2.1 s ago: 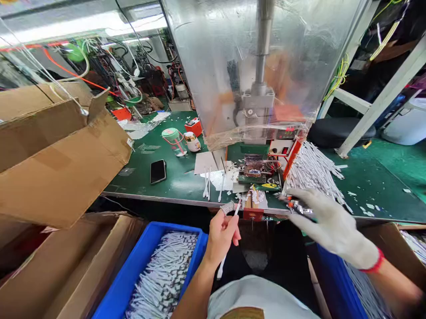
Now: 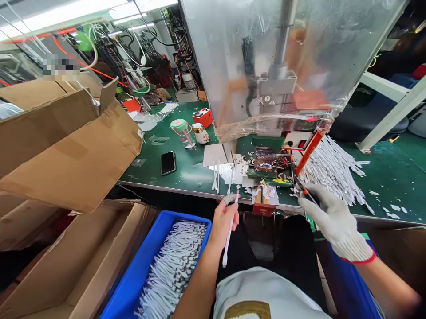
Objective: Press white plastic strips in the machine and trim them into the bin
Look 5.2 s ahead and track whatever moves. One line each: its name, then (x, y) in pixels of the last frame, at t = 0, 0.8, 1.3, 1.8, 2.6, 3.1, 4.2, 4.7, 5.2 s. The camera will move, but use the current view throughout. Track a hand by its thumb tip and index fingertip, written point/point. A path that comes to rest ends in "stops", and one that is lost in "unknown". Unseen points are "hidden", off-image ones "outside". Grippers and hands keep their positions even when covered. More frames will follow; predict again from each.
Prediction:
single white plastic strip: (230, 230) (217, 182) (233, 200) (263, 234) (256, 246) (252, 229) (220, 213) (219, 185) (219, 185)
black and orange cutting pliers: (306, 191) hidden hidden (296, 237) (287, 220) (294, 236) (303, 212) (299, 227) (292, 230)
left hand: (237, 202)/(239, 196) (221, 160)/(218, 161) (222, 170)/(222, 169) (269, 232)/(265, 230) (263, 230)/(261, 232) (258, 221)/(255, 222) (227, 188)/(227, 188) (202, 181)/(190, 173) (201, 184)/(189, 178)

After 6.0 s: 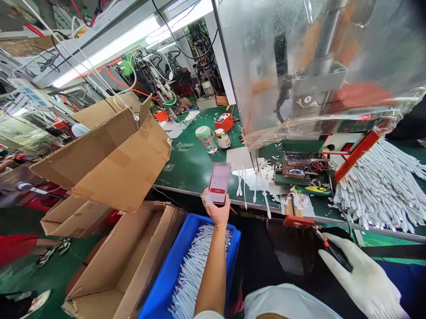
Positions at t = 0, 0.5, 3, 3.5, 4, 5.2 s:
black and orange cutting pliers: (331, 247) (331, 249) (330, 214) stops
red phone with strap: (219, 184) (219, 184) (220, 184) (221, 184) (221, 183) (235, 155)
left hand: (226, 195)/(208, 189) (226, 194)/(207, 189) (227, 195)/(209, 190) (227, 194)/(209, 189) (227, 193)/(211, 188) (235, 164)/(229, 161)
right hand: (323, 249)/(323, 237) (323, 251)/(323, 238) (322, 218)/(321, 211) unknown

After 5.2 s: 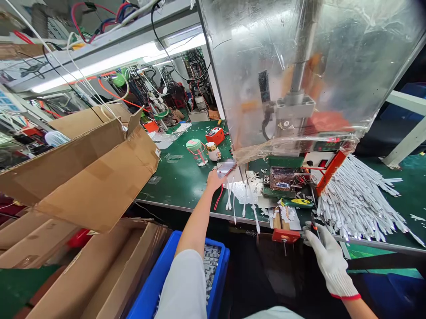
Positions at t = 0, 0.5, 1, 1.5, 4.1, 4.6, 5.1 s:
black and orange cutting pliers: (315, 229) (316, 229) (316, 228) (316, 227) outside stops
pair of white plastic strips: hidden hidden hidden hidden hidden (384, 197) (388, 238)
left hand: (225, 177)/(219, 173) (231, 171)/(225, 166) (232, 167)/(227, 164) (232, 167)/(228, 162) (234, 186)/(231, 187) unknown

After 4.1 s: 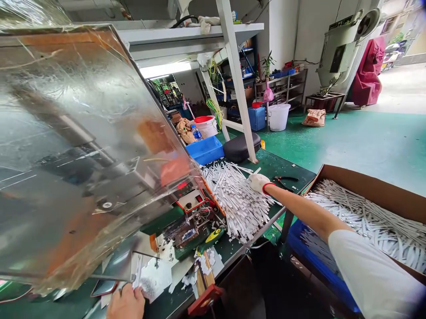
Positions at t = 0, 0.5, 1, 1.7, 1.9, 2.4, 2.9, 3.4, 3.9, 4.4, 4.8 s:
pair of white plastic strips: hidden (256, 188) (262, 226) (222, 269) (218, 268) (208, 275) (195, 272) (196, 275) stops

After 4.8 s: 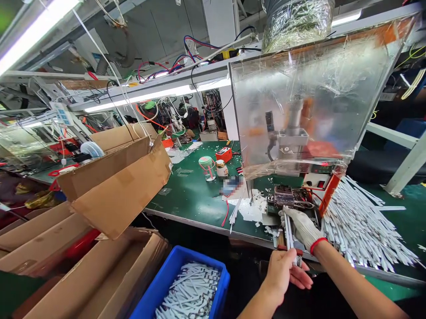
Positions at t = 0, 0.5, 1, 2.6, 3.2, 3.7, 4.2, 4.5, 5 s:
pair of white plastic strips: (289, 232) (294, 257) (249, 273) (241, 210) stops
pair of white plastic strips: hidden hidden hidden hidden hidden (418, 202) (327, 250) (318, 250) (309, 248)
left hand: (294, 245)/(308, 270) (297, 285)/(295, 310) (249, 308)/outside (281, 286)/(274, 297) (291, 306)/(290, 318) (308, 313)/outside (324, 281)/(320, 301) (316, 289)/(321, 298) (316, 291)/(317, 301)
right hand: (283, 208)/(281, 212) (299, 219)/(296, 224) (341, 247)/(348, 261) (372, 204)/(382, 212) unknown

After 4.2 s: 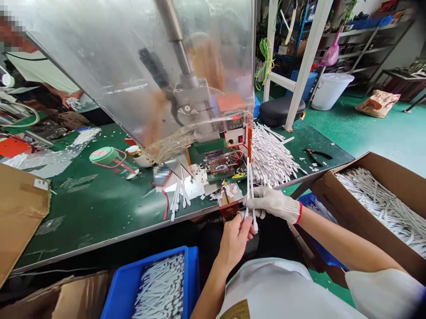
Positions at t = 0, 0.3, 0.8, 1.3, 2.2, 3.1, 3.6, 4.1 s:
pair of white plastic strips: (251, 193) (246, 196) (241, 197) (226, 189) (227, 190) (227, 192) (227, 195) (217, 239)
left hand: (251, 217)/(252, 231) (247, 226)/(254, 227) (248, 226)/(252, 230) (238, 211)/(242, 214) (235, 204)/(245, 214) (232, 202)/(246, 212) (234, 209)/(244, 219) (218, 271)/(224, 287)
right hand: (245, 204)/(246, 205) (240, 206)/(243, 206) (237, 210)/(241, 210) (224, 186)/(228, 193) (223, 184)/(227, 188) (220, 174)/(220, 178) (221, 175)/(221, 181) unknown

